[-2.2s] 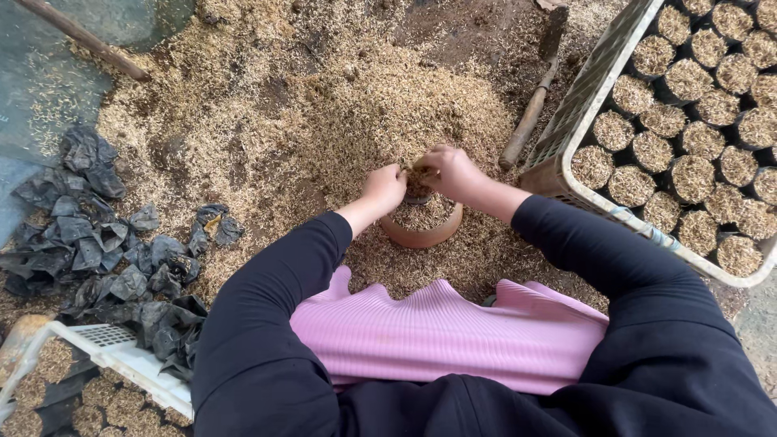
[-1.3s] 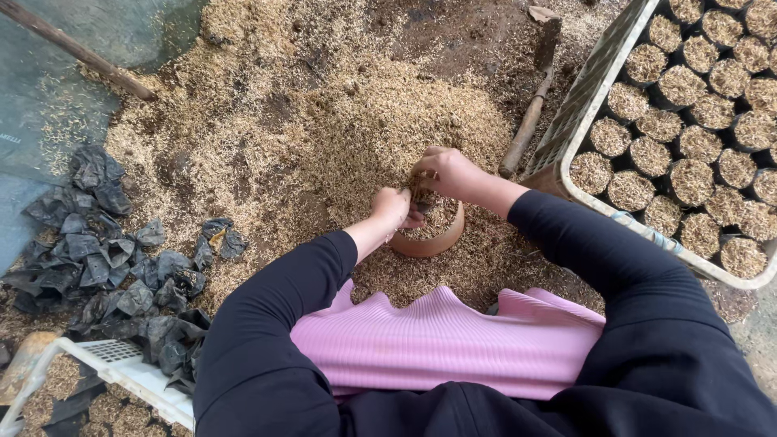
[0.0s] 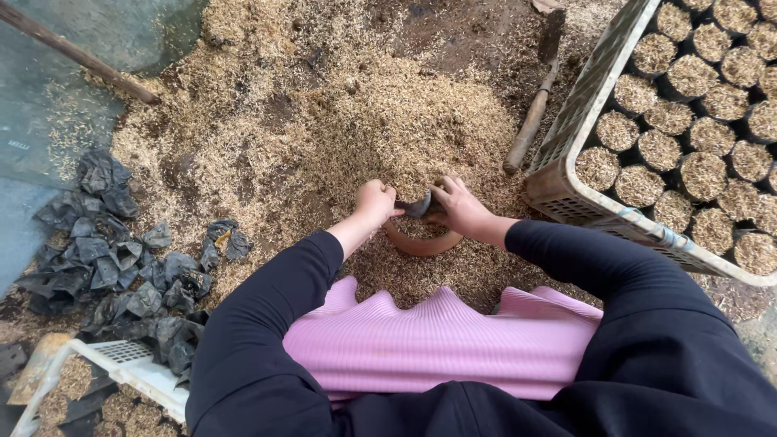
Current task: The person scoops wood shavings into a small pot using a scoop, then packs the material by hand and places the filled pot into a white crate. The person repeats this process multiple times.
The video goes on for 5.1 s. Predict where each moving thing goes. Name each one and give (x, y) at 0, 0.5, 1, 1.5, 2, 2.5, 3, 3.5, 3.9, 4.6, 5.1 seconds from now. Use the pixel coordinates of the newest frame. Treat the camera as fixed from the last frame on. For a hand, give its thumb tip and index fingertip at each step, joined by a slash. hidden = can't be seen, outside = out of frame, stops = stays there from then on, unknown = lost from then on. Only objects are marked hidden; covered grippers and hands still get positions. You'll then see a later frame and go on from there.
small black plastic planting bag: (415, 203) (422, 200) (419, 203) (422, 200) (418, 202) (419, 204) (418, 200) (412, 201) (421, 200) (423, 190) (425, 177)
left hand: (394, 189)/(393, 199) (408, 194)/(406, 200) (407, 195)/(406, 203) (409, 191)/(405, 200) (406, 192)/(402, 197) (409, 195)/(408, 200) (407, 181)/(399, 185) (405, 187)/(397, 192) (407, 187)/(400, 191) (413, 180)/(404, 179) (417, 164)/(414, 172)
right hand: (433, 220)/(430, 185) (429, 185)/(421, 177) (422, 195)/(413, 188) (423, 184)/(416, 181) (422, 195)/(412, 189) (426, 192)/(415, 189) (424, 195)/(415, 186) (418, 207)/(413, 202) (427, 185)/(419, 182) (431, 168)/(435, 167) (435, 164)/(438, 176)

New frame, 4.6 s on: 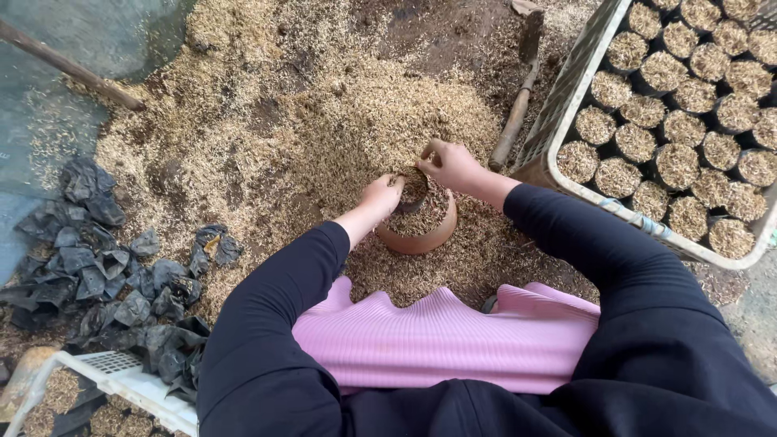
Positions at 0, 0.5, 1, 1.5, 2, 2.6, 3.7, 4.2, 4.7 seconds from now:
small black plastic planting bag: (412, 189) (416, 178) (685, 56) hidden hidden outside outside outside outside
left hand: (401, 180)/(392, 180) (405, 164)/(402, 172) (570, 90)/(550, 84) (563, 127)/(551, 102) (560, 133)/(548, 114) (566, 127)/(554, 108) (565, 138)/(558, 121) stops
right hand: (418, 168)/(422, 166) (422, 164)/(426, 176) (695, 64)/(680, 90) outside outside outside outside unknown

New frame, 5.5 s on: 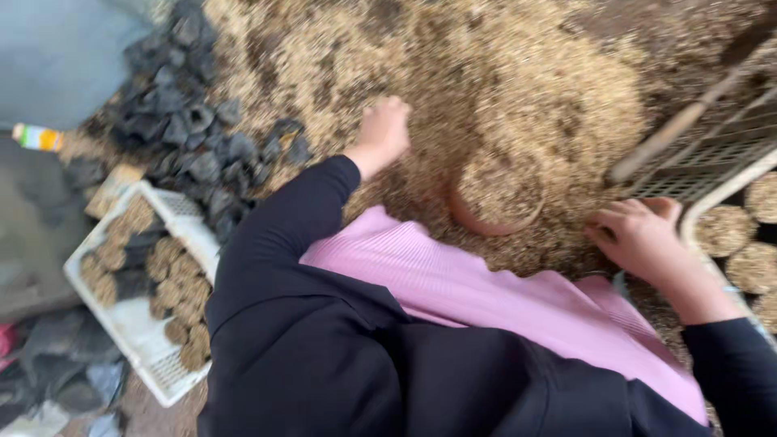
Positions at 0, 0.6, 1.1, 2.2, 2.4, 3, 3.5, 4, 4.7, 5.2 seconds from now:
small black plastic planting bag: hidden hidden (292, 204) (478, 112) (506, 118) (532, 113) (518, 125) (501, 113) (478, 138) (498, 149)
left hand: (401, 133)/(405, 123) (312, 245)/(282, 216) (300, 210)/(293, 204) (460, 99)/(445, 112) (484, 107)/(473, 115) (524, 117)/(512, 111) (501, 125)/(496, 114) (474, 127)/(489, 120) (458, 133)/(475, 120) (497, 145)/(497, 141)
right hand: (591, 232)/(597, 223) (633, 277)/(628, 271) (633, 291)/(627, 283) (498, 100)/(491, 99) (530, 100)/(522, 101) (560, 99)/(565, 97) (530, 125)/(545, 112) (520, 113)/(521, 99) (515, 120)/(506, 104) (504, 144)/(513, 109)

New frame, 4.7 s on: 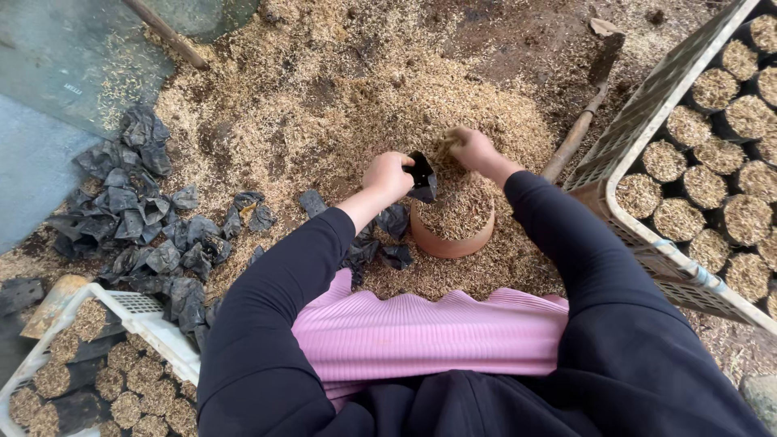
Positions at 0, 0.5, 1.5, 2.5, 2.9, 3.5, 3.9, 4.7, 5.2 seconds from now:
small black plastic planting bag: (420, 177) (440, 184) (448, 191) (442, 186) (443, 187) (444, 182) (435, 190) (440, 187) (447, 184)
left hand: (403, 176)/(414, 164) (438, 180)/(437, 178) (431, 193)/(444, 174) (434, 190)/(437, 168) (423, 185)/(437, 176) (430, 183)/(436, 167) (425, 184)/(431, 168) (425, 183)/(432, 174) (430, 176)/(443, 166)
right hand: (447, 157)/(436, 147) (443, 174)/(443, 147) (445, 155)/(460, 125) (459, 196)/(462, 202) (450, 142)/(449, 132) (445, 149)/(442, 141) (457, 197)/(447, 195) (492, 155)/(518, 133) (464, 157)/(457, 146)

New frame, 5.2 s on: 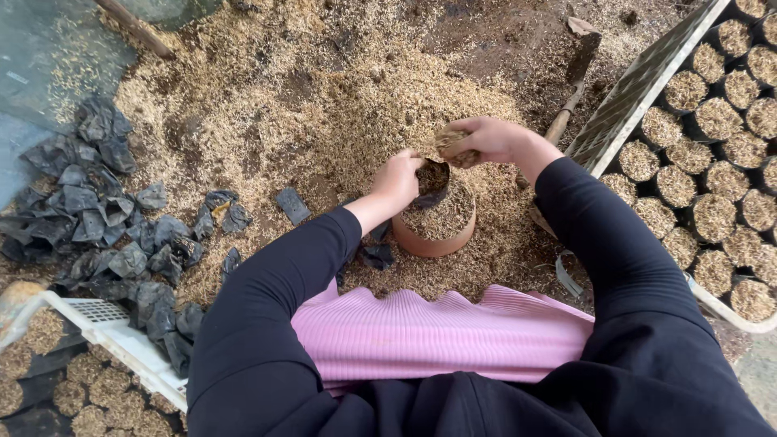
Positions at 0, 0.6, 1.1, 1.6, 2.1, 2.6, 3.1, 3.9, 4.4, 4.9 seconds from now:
small black plastic planting bag: (429, 182) (425, 189) (432, 185) (428, 186) (427, 191) (419, 194) (427, 189) (422, 196) (416, 199) (415, 197)
left hand: (411, 174)/(424, 164) (411, 180)/(423, 167) (417, 183)/(422, 183) (414, 170)/(418, 163) (413, 174)/(407, 171) (408, 177)/(401, 178) (419, 173)/(414, 170) (408, 177)/(406, 177) (401, 177)/(398, 178) (413, 178)/(407, 171)
right hand: (446, 155)/(438, 143) (438, 197)/(435, 191) (456, 156)/(462, 143) (442, 174)/(431, 153) (448, 188)/(431, 182) (431, 201)/(418, 193) (466, 178)/(474, 167) (436, 195)/(425, 191) (433, 200)/(423, 192) (423, 198)/(415, 191)

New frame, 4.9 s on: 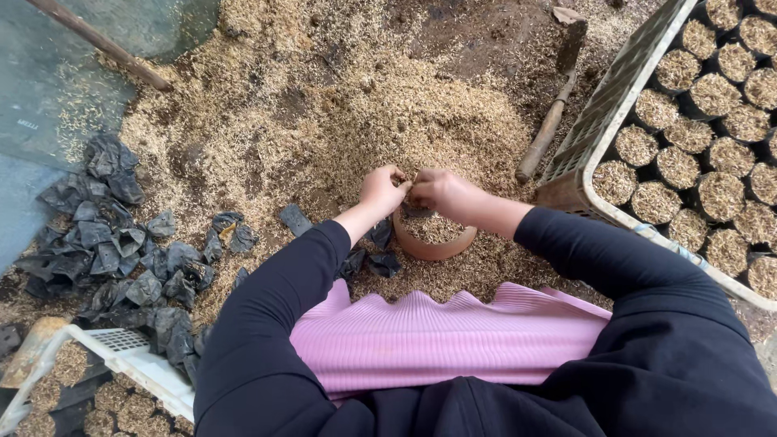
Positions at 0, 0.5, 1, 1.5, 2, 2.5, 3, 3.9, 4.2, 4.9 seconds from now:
small black plastic planting bag: (414, 202) (432, 201) (424, 195) (418, 201) (421, 198) (424, 200) (418, 201) (423, 195) (424, 203) (419, 200)
left hand: (411, 183)/(404, 177) (421, 220)/(416, 204) (413, 192)/(411, 187) (405, 180)/(402, 185) (416, 180)/(409, 173) (408, 188)/(398, 190) (409, 181)/(404, 184) (416, 193)/(411, 183) (424, 211)/(423, 194) (409, 181)/(404, 182)
right hand: (422, 202)/(414, 196) (455, 195)/(437, 171) (447, 180)/(434, 171) (434, 202)/(415, 199) (435, 195)/(424, 190) (434, 183)/(427, 182) (429, 203)/(415, 197) (448, 177)/(436, 167) (449, 216)/(443, 204) (424, 188)/(416, 181)

